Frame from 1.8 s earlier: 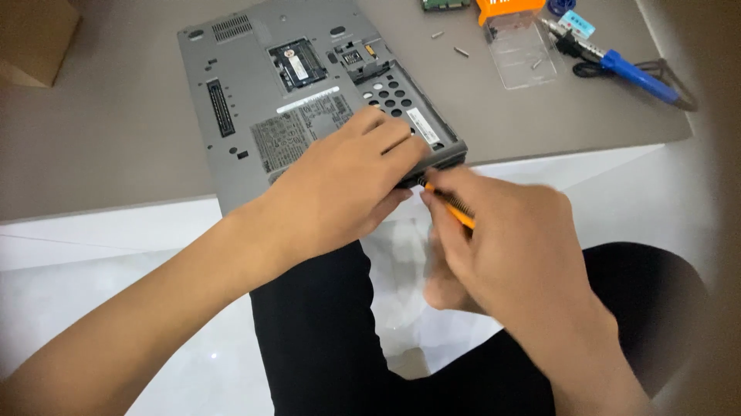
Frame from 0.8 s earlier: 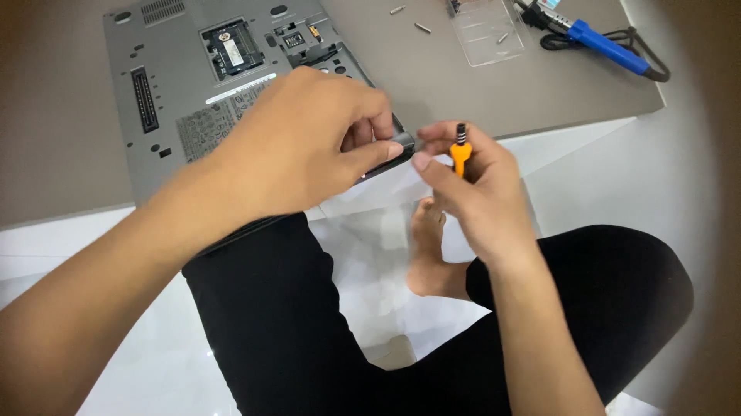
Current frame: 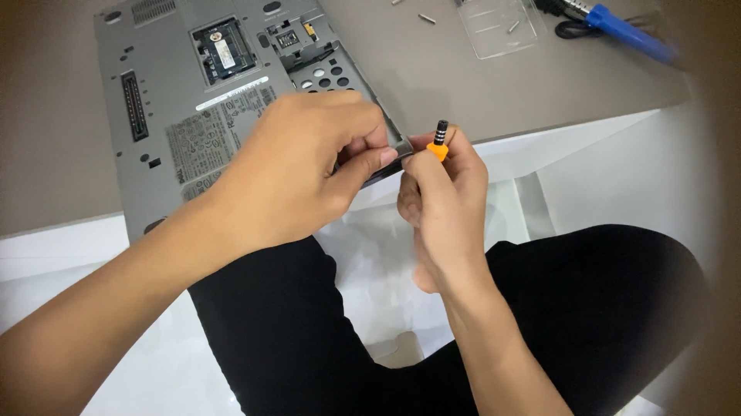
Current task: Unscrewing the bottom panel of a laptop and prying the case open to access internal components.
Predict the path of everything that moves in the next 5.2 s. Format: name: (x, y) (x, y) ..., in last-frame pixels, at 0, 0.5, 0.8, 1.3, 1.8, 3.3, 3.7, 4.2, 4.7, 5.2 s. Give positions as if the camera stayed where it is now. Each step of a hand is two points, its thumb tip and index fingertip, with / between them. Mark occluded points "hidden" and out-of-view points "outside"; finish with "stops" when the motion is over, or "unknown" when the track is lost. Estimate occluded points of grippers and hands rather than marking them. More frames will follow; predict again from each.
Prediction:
gray laptop: (232, 109) (227, 113) (229, 119) (237, 129) (237, 129) (237, 129) (237, 129) (237, 129) (237, 119) (245, 111)
orange and black screwdriver: (438, 153) (469, 168) (528, 47) outside outside outside outside outside (513, 170) (478, 195)
silver screwdriver bit: hidden hidden hidden hidden hidden hidden outside outside (464, 51) (417, 159)
left hand: (385, 152)/(366, 168) (387, 153)/(354, 169) (387, 163)/(366, 170) (354, 37)/(349, 52) (395, 19)/(395, 22) outside outside outside (399, 150)/(388, 147) (379, 161)/(382, 159)
right hand: (415, 165)/(422, 164) (418, 161)/(448, 183) (496, 28)/(471, 47) outside outside outside outside outside (468, 173)/(455, 152) (440, 182)/(435, 163)

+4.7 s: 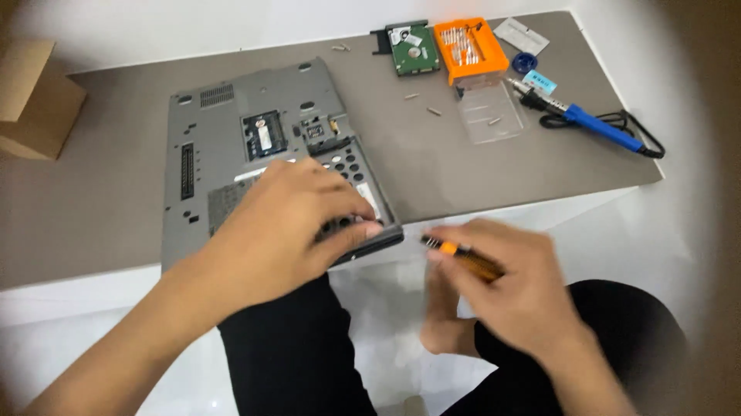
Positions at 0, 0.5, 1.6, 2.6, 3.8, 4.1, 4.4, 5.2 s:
gray laptop: (261, 183) (269, 176) (273, 172) (270, 171) (260, 173) (260, 173) (242, 181) (240, 193)
orange and black screwdriver: (469, 258) (441, 275) hidden (398, 240) (437, 255) (431, 262) (441, 241) (434, 212)
silver screwdriver bit: (432, 164) (393, 239) (386, 238) hidden (396, 239) stops
left hand: (377, 233)/(372, 227) (362, 238)/(367, 236) (350, 236)/(350, 250) (346, 230)/(347, 247) (361, 236)/(367, 238) (365, 237)/(367, 240) (373, 231)/(382, 228) (387, 230)/(390, 223)
right hand: (433, 255)/(424, 237) (412, 259)/(408, 244) (405, 298)/(408, 269) (384, 242)/(412, 251) (420, 254)/(420, 239) (389, 247)/(403, 242) (400, 239)/(403, 223) (414, 217)/(372, 187)

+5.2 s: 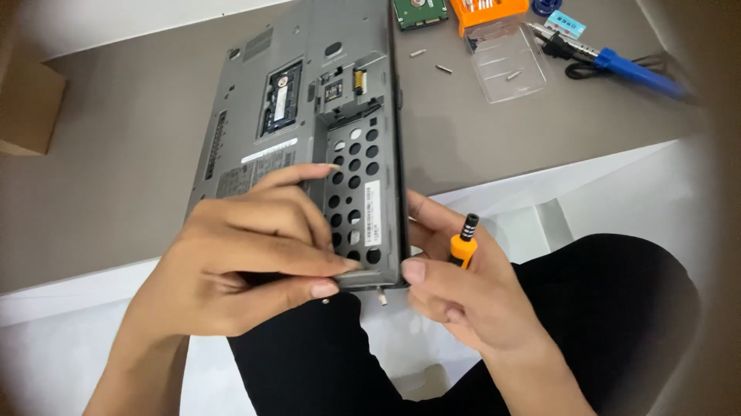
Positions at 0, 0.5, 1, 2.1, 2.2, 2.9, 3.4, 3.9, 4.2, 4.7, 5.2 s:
gray laptop: (276, 162) (241, 184) (235, 184) (223, 163) (225, 160) (273, 178) (245, 158) (190, 184) (166, 196) (181, 192) (214, 191)
orange and black screwdriver: (462, 252) (459, 248) (466, 243) (433, 237) (434, 234) (421, 223) (390, 221) (373, 411) (333, 408) outside (376, 404)
silver screwdriver bit: (382, 297) (382, 297) (382, 297) (382, 297) (382, 297) (382, 297) (382, 297) (382, 297) (349, 304) (354, 316) (388, 305)
left hand: (338, 289)/(346, 277) (326, 287)/(342, 283) (335, 292)/(340, 289) (298, 277)/(283, 276) (303, 271)/(279, 271) (322, 274)/(349, 228) (347, 288)/(338, 227) (279, 292)/(304, 282) (257, 301)/(283, 299) (262, 305)/(285, 305) (301, 309)/(316, 315)
right hand: (407, 265)/(378, 191) (408, 261)/(370, 207) (414, 259)/(378, 217) (387, 255)/(363, 203) (383, 253)/(369, 192) (357, 239)/(383, 201) (329, 234)/(368, 186) (356, 374)/(353, 352) (322, 373)/(322, 338) (308, 392)/(317, 355) (354, 360)/(370, 335)

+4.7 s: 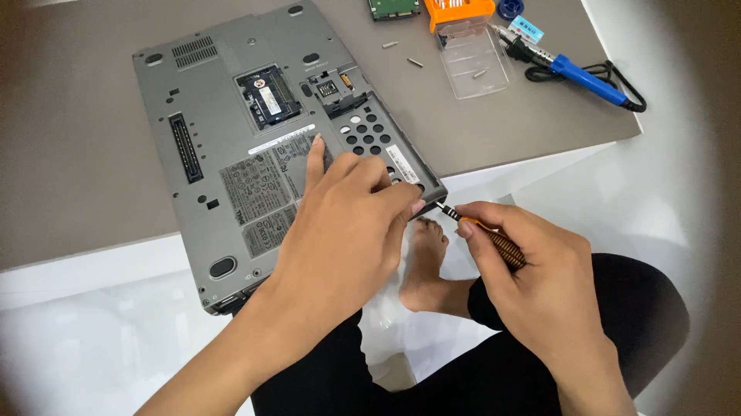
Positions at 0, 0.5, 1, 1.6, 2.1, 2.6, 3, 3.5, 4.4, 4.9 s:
gray laptop: (280, 153) (284, 157) (286, 157) (291, 164) (289, 162) (289, 164) (290, 163) (288, 163) (278, 164) (279, 162)
orange and black screwdriver: (492, 239) (481, 239) (471, 230) (453, 226) (453, 219) (448, 226) (446, 226) (451, 220) (453, 219) (457, 232)
silver screwdriver bit: (441, 206) (436, 207) (437, 204) (435, 205) (433, 201) (435, 203) (436, 203) hidden hidden (417, 215)
left hand: (407, 205)/(413, 205) (416, 210)/(412, 220) (417, 190)/(403, 204) (446, 154)/(395, 150) (441, 150)/(392, 142) (442, 152)/(394, 146) (442, 152)/(395, 144) (439, 154)/(395, 147) (431, 155)/(388, 156) (435, 156)/(387, 158)
right hand: (469, 229)/(458, 215) (458, 225)/(452, 214) (455, 226)/(454, 219) (444, 225)/(434, 230) (442, 224)/(444, 231) (443, 227)/(435, 216) (443, 227)/(435, 216) (441, 221)/(461, 236) (443, 213)/(469, 229) (442, 222)/(454, 231)

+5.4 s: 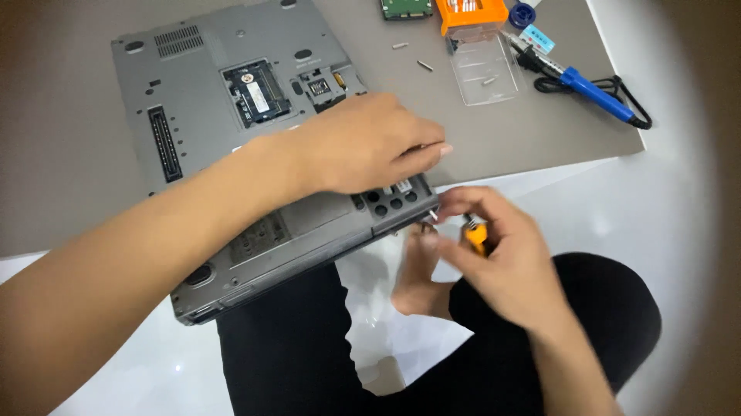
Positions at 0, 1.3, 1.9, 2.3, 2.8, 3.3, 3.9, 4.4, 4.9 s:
gray laptop: (266, 156) (257, 39) outside outside outside outside outside outside outside
orange and black screwdriver: (477, 237) (402, 127) (391, 69) (372, 93) (374, 126) (378, 123) (394, 133) (400, 113) (403, 101)
left hand: (443, 154)/(401, 161) (201, 189)/(217, 192) (108, 160)/(145, 160) (162, 140)/(189, 147) (192, 124)/(197, 143) (280, 118)/(264, 132) (265, 122)/(258, 136) (269, 53)/(235, 54) (274, 64)/(246, 117)
right hand: (428, 242)/(439, 206) (372, 85)/(381, 128) (327, 21)/(303, 32) (310, 99)/outside (316, 128)/(330, 28) (315, 102)/(349, 33) (356, 132)/(355, 57) (400, 104)/(385, 80) (384, 94)/(386, 89)

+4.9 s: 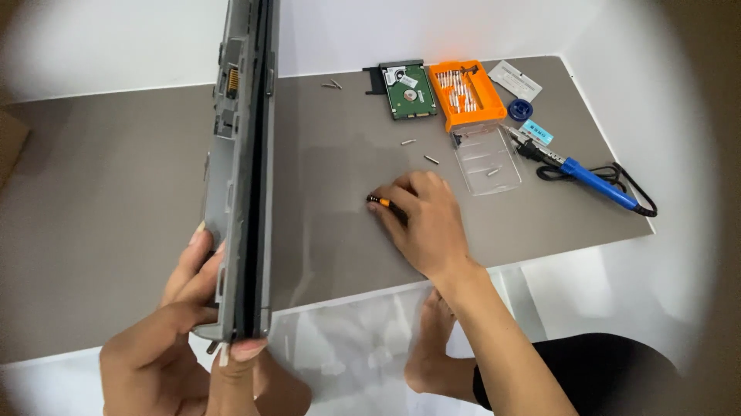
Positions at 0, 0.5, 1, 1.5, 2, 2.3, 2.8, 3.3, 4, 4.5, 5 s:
gray laptop: (237, 173) (217, 164) (194, 190) (259, 222) (296, 215) (260, 232) (216, 268) (193, 271) (200, 269) (194, 273) (187, 272)
orange and black screwdriver: (391, 206) (404, 222) stops
flat metal pry tool: hidden (499, 67) (487, 33) (452, 323) (435, 306) (385, 305) (346, 316) (357, 305) (346, 329) stops
left hand: (255, 326)/(238, 334) (226, 331)/(188, 297) (262, 324)/(229, 301) (374, 336)/(338, 325) (397, 310)/(380, 307) (364, 310)/(345, 311) (334, 334)/(312, 337) (327, 327)/(309, 330) (317, 321)/(313, 326) (313, 318)/(310, 326) (299, 314)/(304, 329)
right hand: (373, 204)/(375, 197) (485, 96)/(486, 75) (511, 60)/(489, 58) (462, 327)/(467, 281) (450, 326)/(430, 310) (396, 316)/(380, 308) (351, 325)/(345, 319) (367, 314)/(350, 337) (357, 336)/(356, 372) (353, 340)/(348, 373) (352, 335)/(348, 370)

